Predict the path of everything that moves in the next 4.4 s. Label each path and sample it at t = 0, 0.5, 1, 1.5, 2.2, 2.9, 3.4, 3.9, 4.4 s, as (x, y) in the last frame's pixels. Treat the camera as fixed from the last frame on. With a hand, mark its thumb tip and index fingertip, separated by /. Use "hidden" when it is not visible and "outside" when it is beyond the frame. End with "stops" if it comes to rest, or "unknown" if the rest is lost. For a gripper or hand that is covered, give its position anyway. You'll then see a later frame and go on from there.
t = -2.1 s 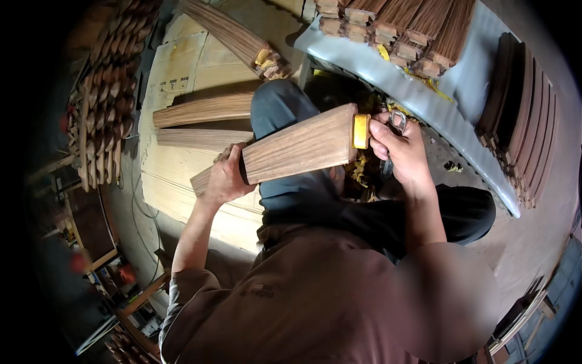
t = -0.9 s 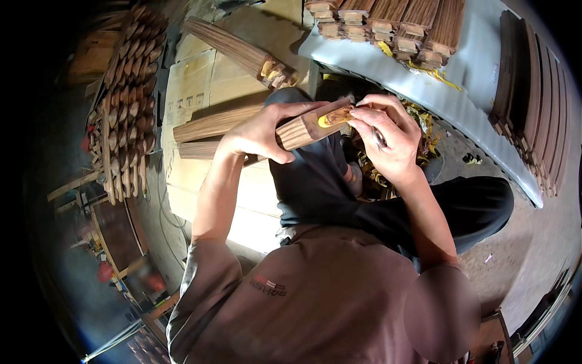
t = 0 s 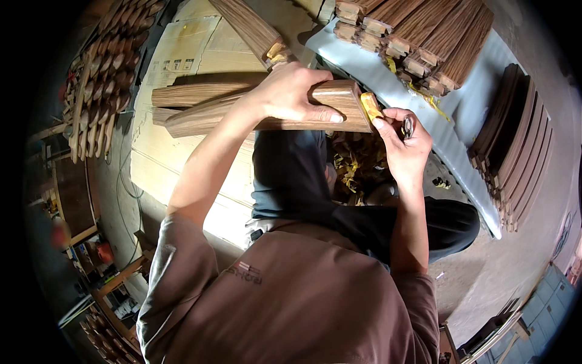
curved wooden slat: (264, 109) (268, 105) (266, 101) (262, 101) (266, 101) (263, 100) (258, 99) (259, 97) (263, 99)
utility knife: (407, 128) (411, 153) (411, 148) (408, 156) (421, 156) (414, 144) (383, 172) (386, 173) (394, 162)
yellow tape strip: (370, 106) (374, 125) (371, 138) (372, 140) (374, 132) (377, 132) (364, 145) (361, 155) (360, 158)
left hand: (337, 124)/(325, 88) (334, 131)/(347, 89) (328, 138)/(346, 103) (330, 139)/(346, 99) (330, 135)/(347, 98) (330, 137)/(346, 100) (319, 147)/(347, 107) (317, 151)/(345, 115) (315, 153)/(343, 123)
right hand: (377, 118)/(385, 117) (430, 121)/(410, 126) (417, 151)/(420, 139) (397, 156)/(399, 144) (393, 144)/(399, 145) (381, 145)/(385, 138) (381, 154)/(365, 143) (377, 160)/(369, 150) (381, 150)/(360, 137)

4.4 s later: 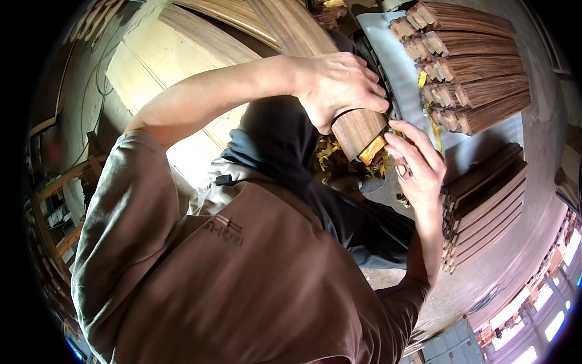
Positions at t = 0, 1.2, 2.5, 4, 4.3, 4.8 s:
curved wooden slat: (305, 41) (302, 38) (298, 44) (305, 50) (311, 55) (313, 52)
utility knife: (403, 170) (391, 164) (394, 176) (384, 152) (394, 154) (460, 143)
yellow tape strip: (373, 149) (378, 145) (381, 151) (386, 134) (384, 140) (427, 109)
left hand: (326, 120)/(371, 108) (328, 117)/(378, 102) (343, 106)/(382, 79) (351, 110)/(389, 81) (350, 111)/(389, 85) (343, 114)/(384, 91)
right hand: (393, 151)/(388, 131) (384, 143)/(390, 136) (381, 167)/(378, 165) (388, 144)/(397, 141) (385, 144)/(393, 146) (445, 119)/(447, 120)

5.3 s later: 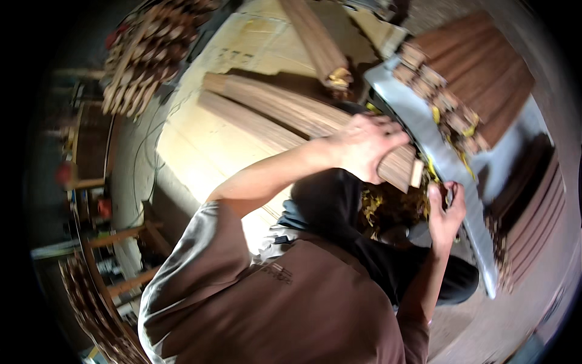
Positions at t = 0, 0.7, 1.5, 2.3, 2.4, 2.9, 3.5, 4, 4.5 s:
curved wooden slat: (314, 120) (337, 128) (322, 132) (435, 109) (455, 111) (462, 116) (473, 54) (463, 57) (463, 57)
utility knife: (447, 194) (437, 191) (420, 189) (406, 232) (406, 226) (419, 196) (456, 95) (452, 129) (405, 174)
left hand: (380, 174)/(402, 141) (381, 305)/(386, 298) (260, 103)/(291, 102) (423, 97)/(418, 76) (446, 111)/(436, 89) (451, 114)/(452, 108) (382, 78)/(377, 63) (437, 58)/(412, 39) (429, 54)/(410, 34)
right hand: (434, 186)/(445, 186) (430, 182)/(432, 177) (391, 192)/(406, 176) (390, 228)/(423, 207) (389, 227)/(421, 207) (400, 191)/(426, 178) (440, 85)/(447, 86) (449, 125)/(462, 121) (405, 172)/(407, 177)

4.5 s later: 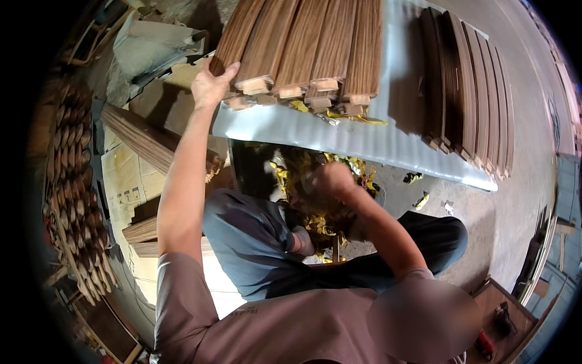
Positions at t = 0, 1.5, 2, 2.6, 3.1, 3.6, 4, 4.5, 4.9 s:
utility knife: (318, 180) (325, 161) (372, 131) hidden hidden (368, 179) (266, 262) (261, 296) (267, 304)
curved wooden slat: (150, 248) (150, 248) (150, 248) (150, 248) (150, 248) (176, 269) (171, 295) (176, 327) (167, 315)
yellow tape strip: hidden hidden hidden hidden hidden hidden (209, 258) (246, 292) (240, 294)
long yellow tape scrap: (366, 119) (366, 119) (348, 119) hidden hidden hidden hidden hidden hidden
small yellow tape scrap: (299, 106) (297, 118) hidden hidden hidden hidden hidden hidden hidden
left hand: (239, 64)/(213, 59) (300, 139)/(300, 137) (319, 135)/(324, 116) (330, 183)/(327, 180) (200, 235)/(200, 243) (197, 243)/(202, 243) (171, 284)/(178, 254) (208, 296)/(205, 266) (194, 291)/(186, 258)
right hand: (316, 180)/(323, 180) (329, 165)/(328, 163) (349, 120)/(358, 124) (347, 193)/(348, 192) (359, 197)/(368, 193) (360, 185)/(369, 186) (252, 266)/(241, 259) (257, 279)/(230, 291) (251, 285)/(230, 295)

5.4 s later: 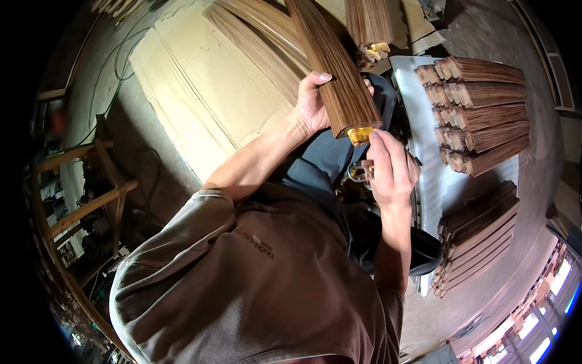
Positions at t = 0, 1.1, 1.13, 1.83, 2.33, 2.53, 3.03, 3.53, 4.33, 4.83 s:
utility knife: (368, 171) (422, 139) (424, 138) (449, 168) (425, 167) (438, 196) (395, 146) (430, 123) (431, 176) (399, 131)
curved wooden slat: (335, 68) (371, 51) (370, 50) (365, 57) (365, 58) (363, 55) (362, 54) (363, 54) (350, 56) (353, 53)
yellow tape strip: (360, 135) (404, 109) (402, 110) (395, 126) (392, 127) (392, 122) (388, 118) (395, 117) (392, 119) (385, 118)
left hand: (327, 75)/(362, 75) (375, 58)/(392, 67) (379, 62)/(395, 69) (378, 80)/(388, 79) (378, 79)/(386, 79) (376, 75)/(384, 75) (371, 75)/(382, 76) (372, 76)/(382, 74) (358, 79)/(378, 67) (362, 78)/(378, 69)
right hand: (371, 148)/(374, 131) (411, 116)/(416, 118) (409, 117)/(413, 118) (475, 167)/(450, 145) (412, 136)/(416, 138) (422, 166)/(424, 170) (403, 134)/(402, 116) (414, 114)/(413, 115) (431, 168)/(432, 160) (405, 127)/(408, 116)

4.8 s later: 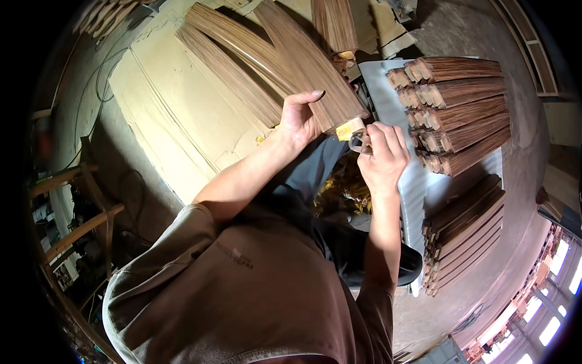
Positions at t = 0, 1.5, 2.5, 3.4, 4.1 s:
utility knife: (362, 142) (373, 188) (362, 195) (362, 189) (408, 195)
curved wooden slat: (309, 68) outside (309, 109) (310, 100) (303, 105)
left hand: (320, 93)/(339, 80) outside (238, 91)/(273, 67) stops
right hand: (369, 138)/(369, 126) (374, 190)/(376, 192) (363, 201)/(366, 202) (360, 192)/(368, 190) (408, 174)/(398, 175)

